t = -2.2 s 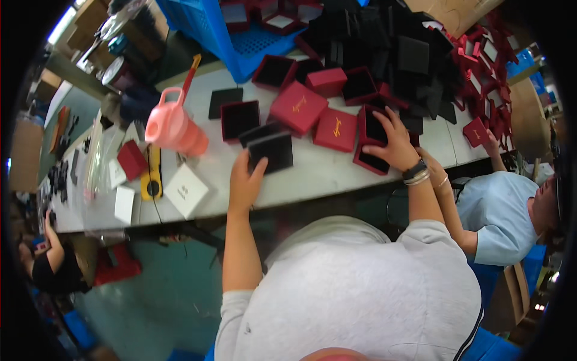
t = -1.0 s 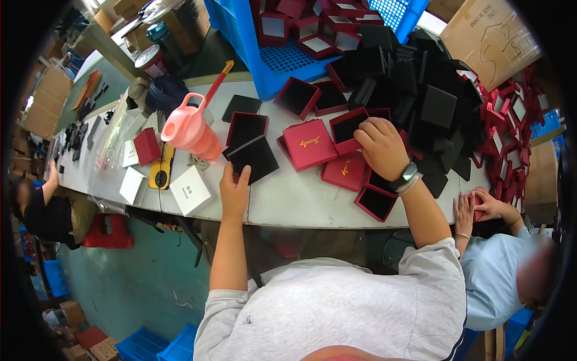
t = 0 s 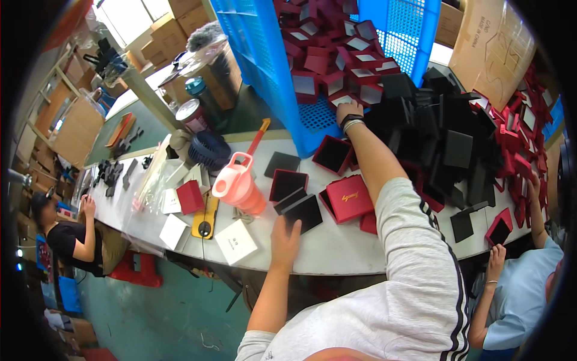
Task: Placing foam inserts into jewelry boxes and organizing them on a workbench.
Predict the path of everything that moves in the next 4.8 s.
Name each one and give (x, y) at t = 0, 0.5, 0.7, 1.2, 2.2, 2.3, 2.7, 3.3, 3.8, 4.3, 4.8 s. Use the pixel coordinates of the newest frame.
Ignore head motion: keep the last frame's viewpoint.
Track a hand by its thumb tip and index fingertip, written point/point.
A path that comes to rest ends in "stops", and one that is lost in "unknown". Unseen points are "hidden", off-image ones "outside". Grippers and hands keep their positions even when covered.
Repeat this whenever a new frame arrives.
black foam insert: (303, 215) (275, 222) (290, 248) (314, 289) (320, 245) (322, 245) (333, 246) (298, 238) stops
black foam insert: (290, 200) (293, 209) (310, 238) (340, 264) (353, 246) (354, 247) (358, 245) (350, 249) stops
red jewelry box base: (343, 101) (333, 243) (337, 257) (339, 246) (352, 246) (353, 248) (356, 249) (351, 250) stops
dark blue desk fan: (209, 149) (209, 149) (209, 149) (209, 149) (209, 149) (209, 149) (209, 149) (209, 149) (211, 151) (222, 159) (219, 157)
left hand: (298, 221)/(288, 216) (267, 228)/(269, 211) (280, 253)/(281, 234) (297, 287)/(309, 256) (306, 251)/(316, 240) (310, 252)/(315, 238) (320, 250)/(321, 236) (259, 235)/(248, 228) (206, 147)/(187, 150) (203, 163)/(207, 140) (209, 163)/(201, 144)
right hand: (338, 112)/(339, 109) (340, 263)/(343, 255) (339, 280)/(338, 268) (356, 265)/(357, 243) (339, 277)/(337, 264) (341, 277)/(339, 264) (348, 272)/(348, 263) (351, 268)/(345, 257) (353, 263)/(350, 251) unknown

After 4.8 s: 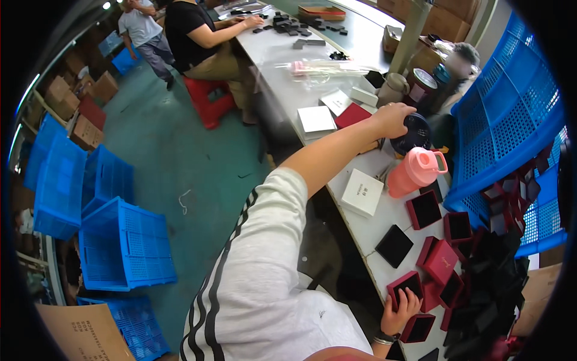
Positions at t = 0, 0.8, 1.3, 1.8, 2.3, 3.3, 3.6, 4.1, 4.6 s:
left hand: (403, 127)/(413, 111) (335, 209)/(336, 203) (282, 222)/(273, 214) (322, 209)/(313, 202) (305, 234)/(301, 232) (343, 217)/(346, 215) (344, 217)/(346, 216) (344, 217)/(346, 216) (339, 221)/(340, 218)
right hand: (391, 299)/(401, 292) (397, 292)/(407, 285) (395, 294)/(406, 287) (394, 300)/(405, 293) (396, 302)/(407, 295) (401, 290)/(411, 284) (401, 292)/(412, 285) (398, 292)/(409, 285) (393, 294)/(404, 288)

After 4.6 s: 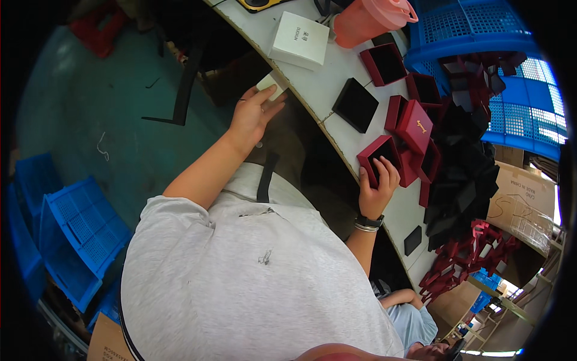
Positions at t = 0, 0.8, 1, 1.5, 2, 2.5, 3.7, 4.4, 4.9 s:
white power adapter: (271, 87) (258, 91) (258, 93) (257, 91) (264, 90) (274, 89) stops
pink shaker bottle: (372, 18) (372, 18) (372, 18) (372, 18) (372, 18) (386, 21) outside outside outside
left hand: (273, 86)/(274, 84) (263, 86)/(265, 88) (263, 86)/(265, 87) (264, 84)/(269, 88) (317, 71)/(312, 36) (381, 35)/outside outside outside outside

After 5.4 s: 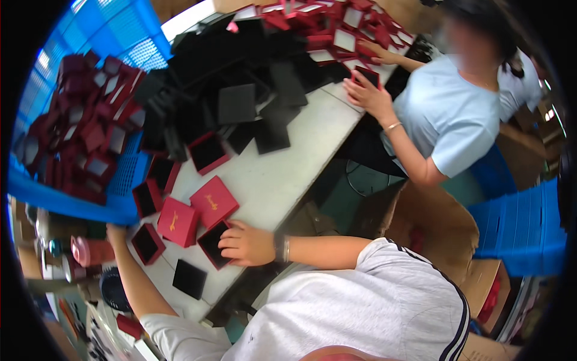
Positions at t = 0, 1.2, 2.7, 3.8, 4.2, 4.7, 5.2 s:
black foam insert: hidden (135, 269) (212, 262) stops
red jewelry box base: (170, 245) (170, 245) (170, 245) (171, 239) (223, 209) (260, 161) (255, 200)
left hand: (125, 219)/(112, 218) (139, 274)/(128, 275) (218, 286)/(211, 269) (218, 286)/(212, 271) (218, 287)/(214, 272) (221, 287)/(214, 271) (228, 283)/(216, 271)
right hand: (234, 265)/(228, 255) (223, 219)/(205, 195) (182, 244)/(166, 206) (189, 231)/(180, 204) (240, 206)/(231, 174) (273, 151)/(271, 133) (243, 166)/(235, 148)

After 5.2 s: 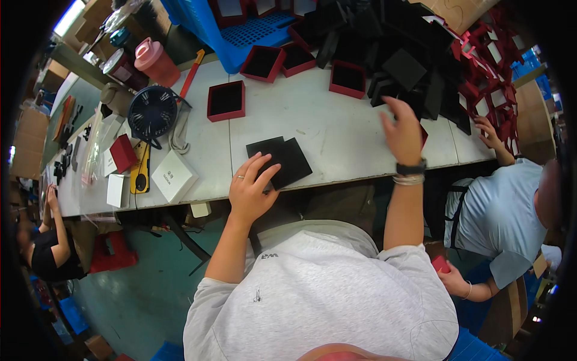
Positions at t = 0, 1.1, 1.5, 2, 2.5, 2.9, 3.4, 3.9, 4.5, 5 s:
red jewelry box base: (262, 63) (380, 144) (422, 128) (420, 128) (420, 132) (417, 131) hidden hidden hidden hidden
blue plastic crate: (239, 23) (239, 23) (239, 23) (239, 23) outside outside outside outside outside outside
left hand: (271, 186)/(277, 167) (272, 186)/(277, 168) (282, 188)/(276, 166) (222, 0)/(178, 3) (180, 8)/(179, 10) (191, 7)/(186, 7) outside/(185, 1) (187, 4)/(184, 5) (173, 5)/(169, 6) (243, 72)/(236, 55)
right hand: (376, 114)/(382, 98) (380, 175)/(380, 154) (410, 150)/(426, 132) (414, 143)/(436, 138) (415, 146)/(429, 143) (412, 149)/(427, 146) (414, 149)/(430, 148) unknown

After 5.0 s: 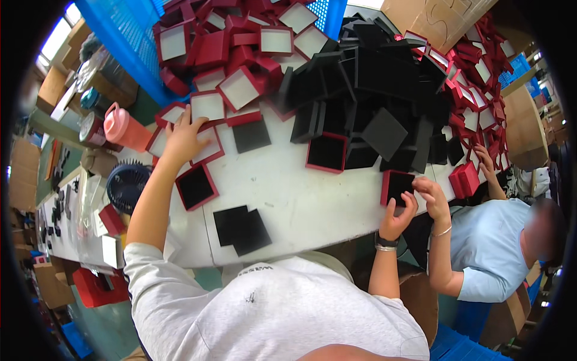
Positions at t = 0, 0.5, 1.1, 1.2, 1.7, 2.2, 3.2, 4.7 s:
black foam insert: (229, 224) (229, 224) (229, 224) (229, 224) (229, 224) (229, 224) (229, 224) (274, 234)
black foam insert: (251, 233) (246, 229) (325, 221) (313, 221) (297, 234) (287, 238) (357, 213) (357, 213)
red jewelry box base: hidden (198, 185) (280, 198) (296, 213) (293, 229) (285, 234) (356, 213) (356, 213)
red jewelry box base: (206, 144) (206, 144) (206, 144) (206, 144) (206, 144) (206, 144) (228, 161) (273, 239)
left hand: (209, 134)/(200, 115) (199, 202)/(197, 195) (257, 227)/(261, 219) (276, 239)/(278, 233) (296, 259)/(273, 224) (280, 252)/(265, 220) (230, 186)/(220, 171) (274, 250)/(265, 218)
right hand: (390, 199)/(402, 195) (249, 237)/(247, 202) (342, 212)/(339, 195) (334, 213)/(331, 196) (309, 220)/(319, 211) (290, 258)/(309, 206) (361, 224)/(388, 206) (285, 232)/(281, 217)

